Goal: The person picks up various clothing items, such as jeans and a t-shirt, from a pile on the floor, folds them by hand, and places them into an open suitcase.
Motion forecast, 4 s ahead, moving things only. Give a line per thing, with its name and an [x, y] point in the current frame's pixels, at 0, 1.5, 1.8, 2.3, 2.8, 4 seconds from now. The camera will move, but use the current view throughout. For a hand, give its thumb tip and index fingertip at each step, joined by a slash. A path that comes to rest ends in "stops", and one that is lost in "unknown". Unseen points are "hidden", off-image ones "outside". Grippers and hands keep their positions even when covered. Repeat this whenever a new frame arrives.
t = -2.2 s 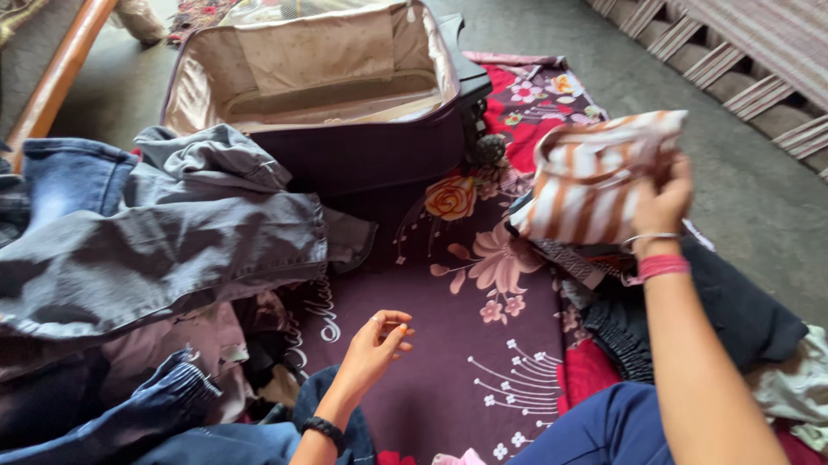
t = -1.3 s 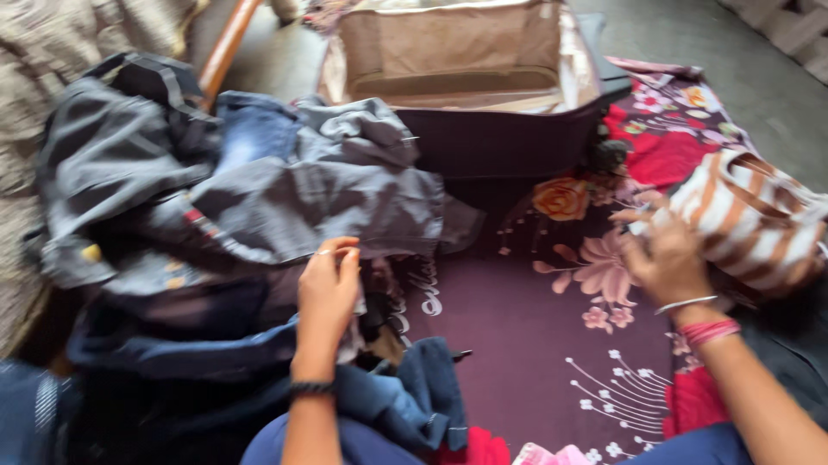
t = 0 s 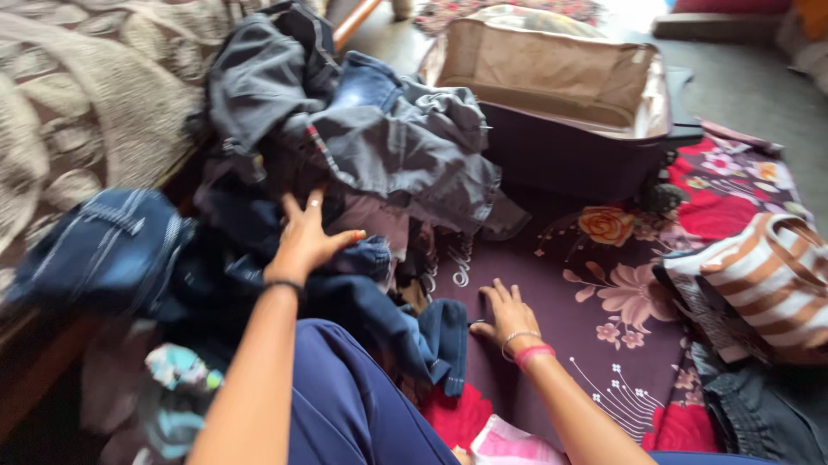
grey jeans with yellow buttons: [339, 136] [339, 136] [316, 150] [321, 149] [453, 231] [481, 239]
left hand: [363, 238]/[319, 183] [350, 223]/[315, 198] [335, 229]/[308, 201] [319, 220]/[316, 230] [411, 267]/[397, 274] [450, 293]/[446, 272]
right hand: [473, 332]/[484, 289] [355, 247]/[340, 220] [357, 242]/[349, 208] [492, 197]/[476, 195] [566, 289]/[561, 276] [517, 316]/[508, 275]

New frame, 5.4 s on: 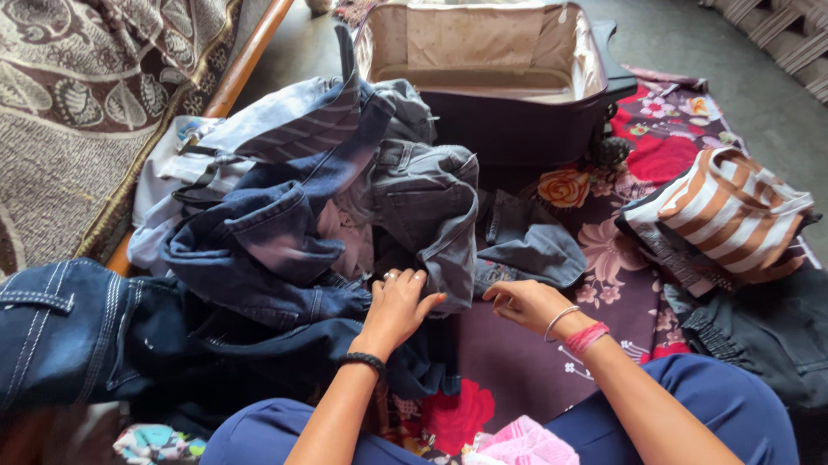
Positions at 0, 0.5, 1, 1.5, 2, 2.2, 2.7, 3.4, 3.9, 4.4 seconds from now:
grey jeans with yellow buttons: [453, 226] [453, 226] [467, 219] [463, 225] [544, 225] [527, 228] [513, 234] [532, 228] [501, 258] [500, 269]
left hand: [442, 296]/[422, 280] [442, 289]/[428, 276] [456, 304]/[455, 265] [493, 340]/[497, 311] [450, 319]/[446, 301] [452, 320]/[448, 304] [447, 292]/[444, 286] [421, 262]/[430, 270] [425, 259]/[434, 259] [482, 299]/[483, 264]
right hand: [496, 313]/[489, 299] [492, 314]/[479, 290] [467, 310]/[486, 252] [496, 270]/[489, 253] [610, 221]/[586, 211] [591, 220]/[570, 220] [571, 226]/[553, 233] [603, 203]/[579, 199] [491, 288]/[478, 283] [521, 251]/[503, 266]

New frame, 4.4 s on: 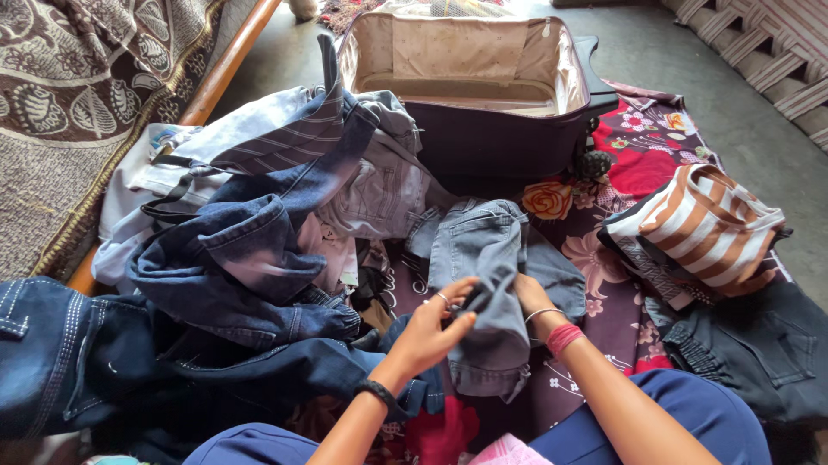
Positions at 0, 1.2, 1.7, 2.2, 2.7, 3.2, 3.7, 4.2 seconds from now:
grey jeans with yellow buttons: [489, 284] [547, 145] [462, 286] [466, 282] [456, 279] [453, 268] [436, 281] [444, 283]
left hand: [471, 317]/[472, 281] [334, 235]/[365, 234] [371, 259]/[337, 255] [389, 293]/[348, 243] [358, 272]/[344, 238] [371, 281]/[399, 250] [316, 252]/[324, 246] [362, 286]/[335, 278]
right hand: [509, 265]/[491, 280] [511, 143]/[504, 76] [484, 325]/[472, 308] [480, 311]/[475, 302] [474, 306]/[469, 291] [479, 285]/[488, 235] [462, 335]/[446, 314] [462, 365]/[419, 335]

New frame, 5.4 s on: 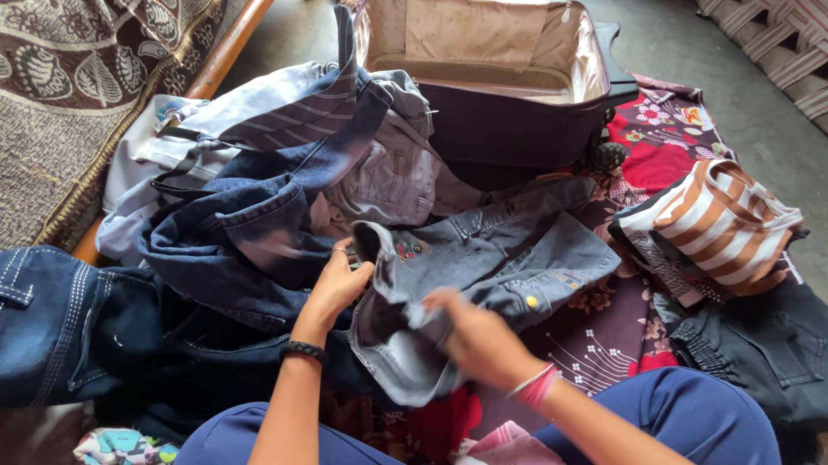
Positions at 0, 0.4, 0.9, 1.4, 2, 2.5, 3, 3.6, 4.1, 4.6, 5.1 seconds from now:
grey jeans with yellow buttons: [466, 278] [458, 273] [432, 246] [445, 254] [478, 245] [441, 237] [444, 230] [327, 236] [304, 255] stops
left hand: [374, 258]/[358, 245] [340, 242]/[335, 234] [299, 196]/[309, 177] [359, 210]/[329, 194] [442, 288]/[433, 264] [335, 244]/[338, 210] [311, 213]/[295, 188] [45, 283]/[51, 236] [60, 268]/[73, 222] [60, 268]/[78, 220] [67, 263]/[86, 215]
right hand: [455, 338]/[435, 302] [467, 307]/[448, 296] [420, 388]/[390, 319] [426, 350]/[399, 315] [450, 299]/[443, 279] [466, 279]/[469, 260] [500, 268]/[456, 292] [539, 216]/[534, 206] [543, 247]/[534, 250] [574, 255]/[587, 246] [501, 255]/[494, 251]

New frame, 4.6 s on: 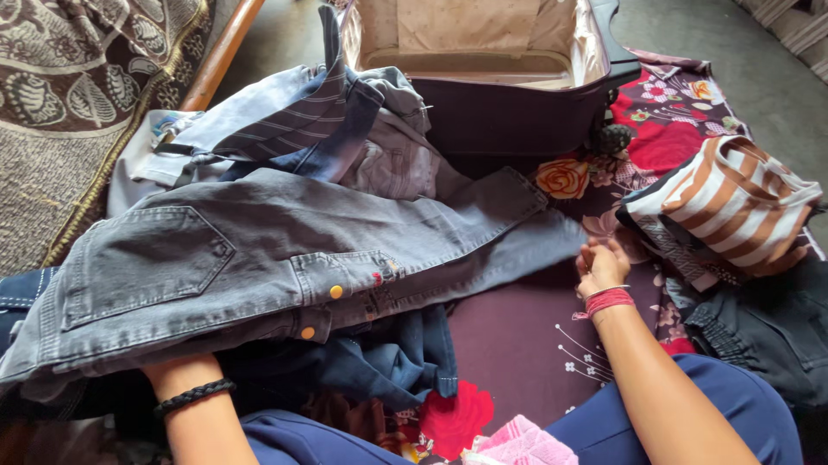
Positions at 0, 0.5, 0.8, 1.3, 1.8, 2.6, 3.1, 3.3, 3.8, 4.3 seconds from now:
grey jeans with yellow buttons: [304, 265] [310, 265] [314, 264] [312, 264] [303, 270] [306, 271] [309, 270] [308, 274] [344, 263] [376, 274]
left hand: [81, 289]/[95, 242] [87, 284]/[102, 236] [89, 280]/[103, 232] [87, 284]/[102, 234] [93, 291]/[108, 239] [84, 297]/[100, 241] [83, 302]/[99, 246] [83, 305]/[100, 248] [106, 323]/[130, 266] [156, 315]/[186, 269]
right hand: [587, 246]/[599, 236] [510, 250]/[504, 246] [520, 233]/[514, 225] [554, 229]/[548, 227] [534, 250]/[527, 256] [551, 252]/[574, 255] [552, 241]/[555, 249] [545, 237]/[539, 245] [627, 179]/[618, 176] [585, 236]/[583, 236]

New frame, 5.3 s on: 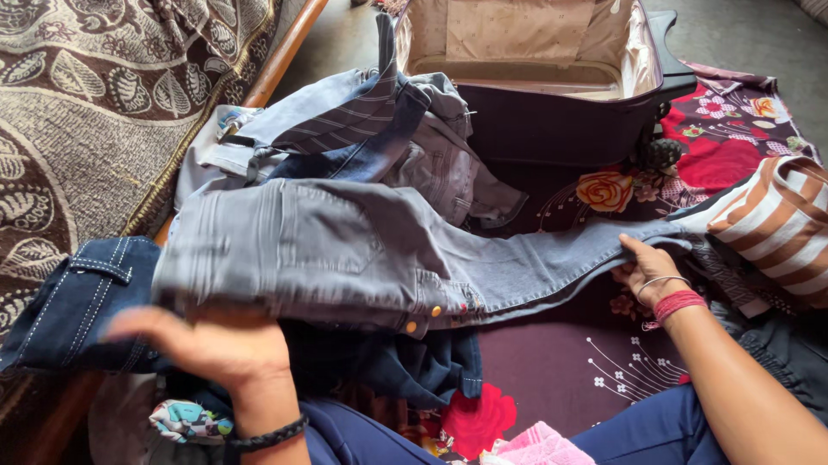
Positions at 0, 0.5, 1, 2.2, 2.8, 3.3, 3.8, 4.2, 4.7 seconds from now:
grey jeans with yellow buttons: [411, 261] [423, 261] [447, 257] [456, 262] [433, 253] [381, 243] [384, 245] [479, 256] [484, 265]
left hand: [159, 311]/[176, 242] [339, 225]/[322, 213] [399, 267]/[415, 222] [412, 281]/[435, 238] [369, 236]/[350, 212] [291, 243]/[280, 230] [304, 235]/[299, 217] [387, 244]/[383, 231] [404, 258]/[395, 268]
right hand: [623, 237]/[623, 240] [610, 238]/[610, 247] [596, 253]/[613, 264] [616, 237]/[623, 248] [589, 228]/[594, 212] [482, 281]/[478, 263] [538, 249]/[554, 234] [637, 251]/[655, 223] [523, 300]/[528, 259]

